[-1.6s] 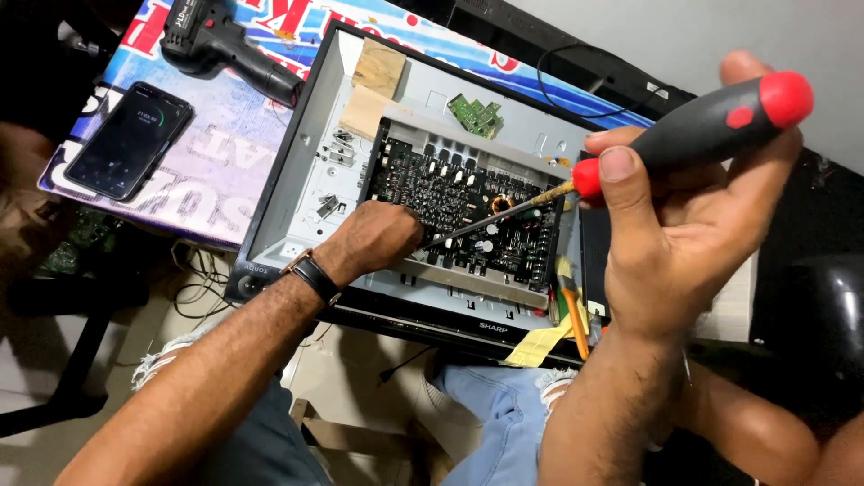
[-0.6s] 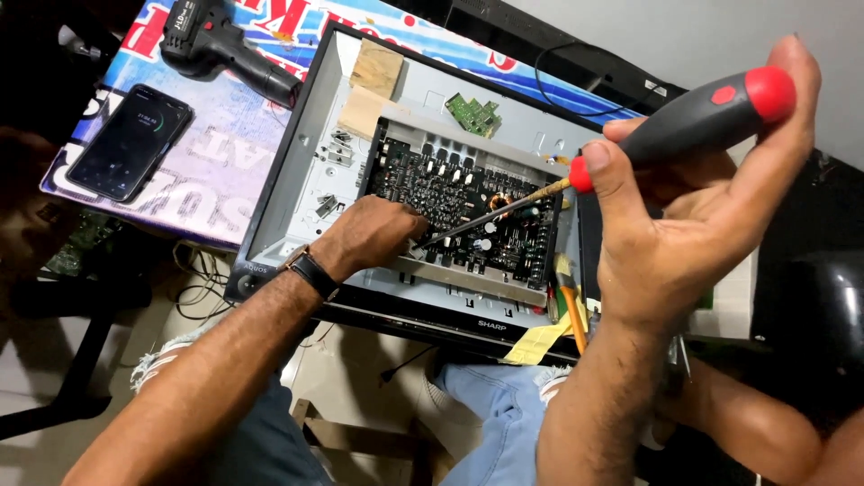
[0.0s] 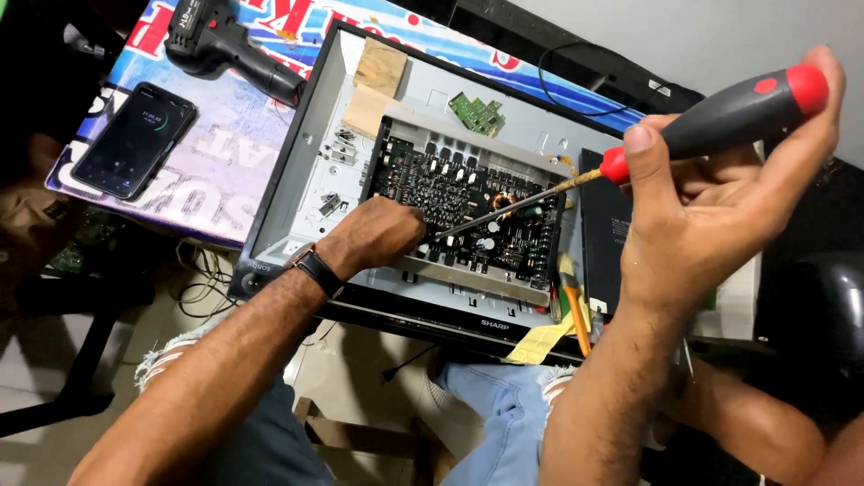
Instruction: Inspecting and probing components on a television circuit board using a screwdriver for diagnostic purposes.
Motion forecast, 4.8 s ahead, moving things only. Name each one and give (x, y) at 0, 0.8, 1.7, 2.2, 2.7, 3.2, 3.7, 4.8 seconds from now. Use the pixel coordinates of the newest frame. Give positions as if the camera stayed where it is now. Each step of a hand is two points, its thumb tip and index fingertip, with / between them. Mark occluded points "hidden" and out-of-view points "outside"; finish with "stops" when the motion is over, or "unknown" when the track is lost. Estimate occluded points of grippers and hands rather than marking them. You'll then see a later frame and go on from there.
red and black screwdriver: (614, 166) (604, 162) (608, 159) (594, 161) (567, 176) (568, 165) (564, 168) (580, 186)
left hand: (412, 228)/(396, 246) (415, 241)/(418, 240) (429, 245)/(412, 246) (414, 236)/(404, 245) (413, 224)/(396, 247) (410, 222)/(397, 247) (413, 223)/(396, 244) (409, 228)/(395, 253)
right hand: (640, 111)/(816, 66) (634, 109)/(806, 72) (642, 109)/(800, 73) (620, 119)/(776, 58) (584, 155)/(742, 61) (592, 122)/(733, 65) (582, 127)/(737, 78) (600, 176)/(811, 76)

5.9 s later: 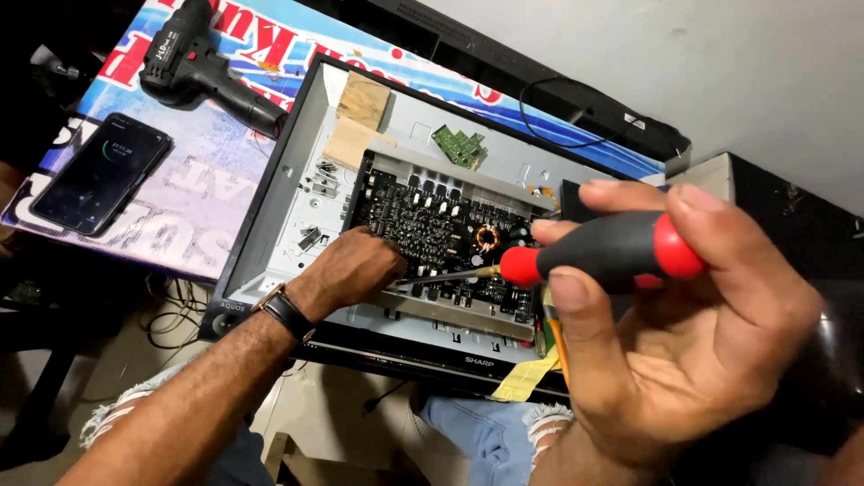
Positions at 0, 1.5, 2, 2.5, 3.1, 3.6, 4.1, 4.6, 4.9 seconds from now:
red and black screwdriver: (520, 266) (489, 293) (500, 316) (514, 342) (496, 322) (511, 276) (516, 277) (567, 315) (566, 284)
left hand: (391, 263)/(381, 285) (393, 258)/(380, 280) (393, 256)/(379, 278) (391, 259)/(380, 281) (389, 255)/(380, 279) (431, 312)/(453, 266) (505, 254)/(527, 291) (549, 304)/(535, 328) (554, 221)/(573, 281)
right hand: (569, 269)/(702, 215) (510, 278)/(631, 239) (547, 287)/(675, 268) (578, 305)/(661, 299) (602, 356)/(653, 267) (597, 272)/(696, 176) (590, 299)/(664, 192) (644, 352)/(644, 271) (634, 272)/(642, 234)

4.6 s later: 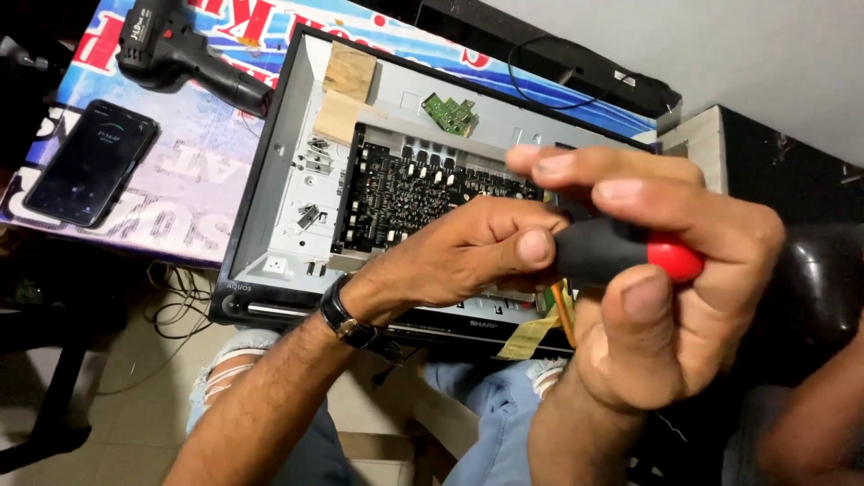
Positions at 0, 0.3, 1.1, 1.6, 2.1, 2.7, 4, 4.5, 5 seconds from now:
red and black screwdriver: (562, 251) (560, 222) (583, 247) (502, 251) (461, 264) (576, 278) (759, 360) (797, 387) (777, 375)
small metal clamp bracket: (308, 217) (308, 217) (308, 217) (308, 217) (308, 217) hidden (440, 224) (475, 253) (474, 258)
left hand: (544, 244)/(532, 274) (546, 163)/(566, 225) (506, 212)/(514, 248) (512, 191)/(475, 252) (478, 217)/(449, 263) (314, 207)/(312, 206) (431, 225)/(435, 226) (455, 249)/(459, 255) (461, 254)/(461, 263)
right hand: (631, 264)/(631, 200) (620, 193)/(628, 164) (570, 243)/(509, 182) (705, 156)/(621, 126) (626, 236)/(506, 301) (550, 268)/(507, 266) outside outside outside

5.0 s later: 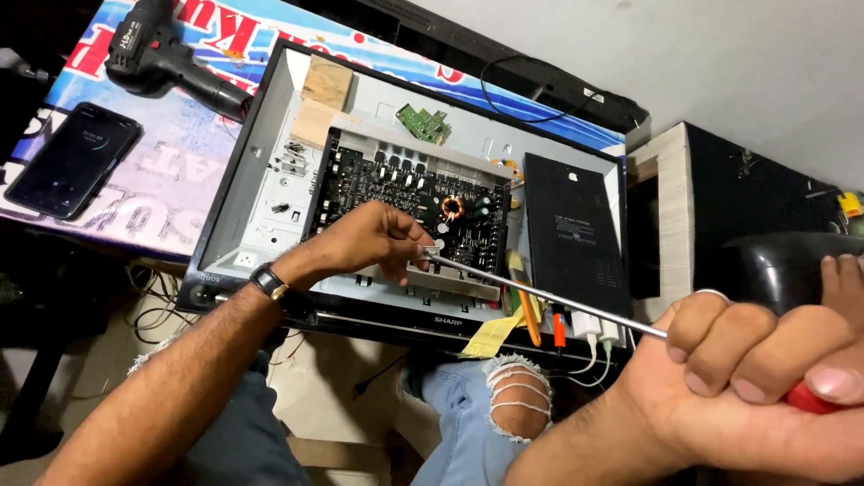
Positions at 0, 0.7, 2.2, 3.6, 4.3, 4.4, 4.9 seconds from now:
red and black screwdriver: (667, 336) (653, 328) (635, 326) (669, 324) (583, 217) (588, 220) (576, 217)
small metal clamp bracket: (429, 251) (426, 256) (421, 249) (413, 251) (401, 253) (401, 253) hidden
left hand: (422, 251)/(422, 259) (425, 254)/(425, 265) (418, 248)/(420, 259) (411, 248)/(414, 258) (400, 249)/(406, 256) (401, 247)/(405, 255) (392, 245)/(400, 256)
right hand: outside/(805, 385) (862, 393)/(786, 376) outside/(761, 381) (770, 387)/(718, 279) (626, 201)/(606, 195) (635, 207)/(618, 198) (617, 203)/(598, 187)

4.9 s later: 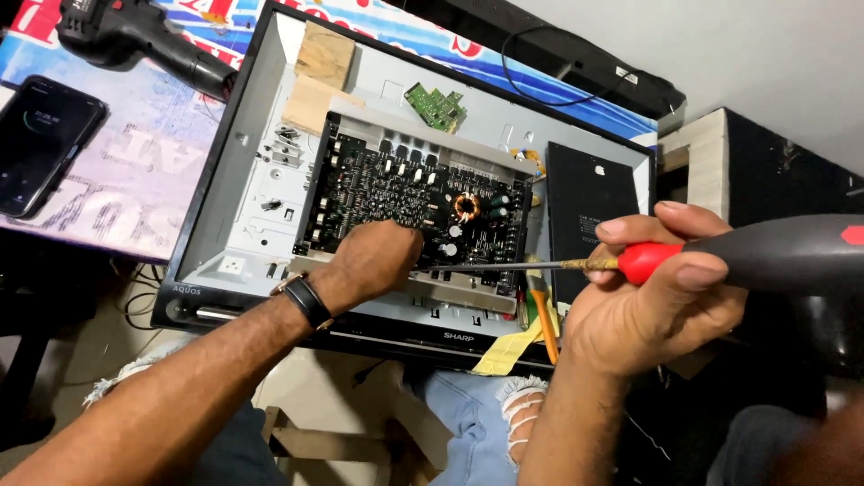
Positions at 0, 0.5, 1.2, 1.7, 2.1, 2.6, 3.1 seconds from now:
red and black screwdriver: (643, 263) (647, 260) (628, 256) (618, 261) (612, 259) (637, 242) (658, 240)
left hand: (397, 247)/(406, 259) (409, 238)/(404, 261) (396, 236)/(393, 258) (399, 241)/(387, 261) stops
right hand: (716, 264)/(670, 220) (729, 261)/(682, 219) (697, 251)/(665, 211) (676, 257)/(653, 214) (667, 255)/(645, 209) (704, 229)/(672, 198) (728, 222)/(695, 195)

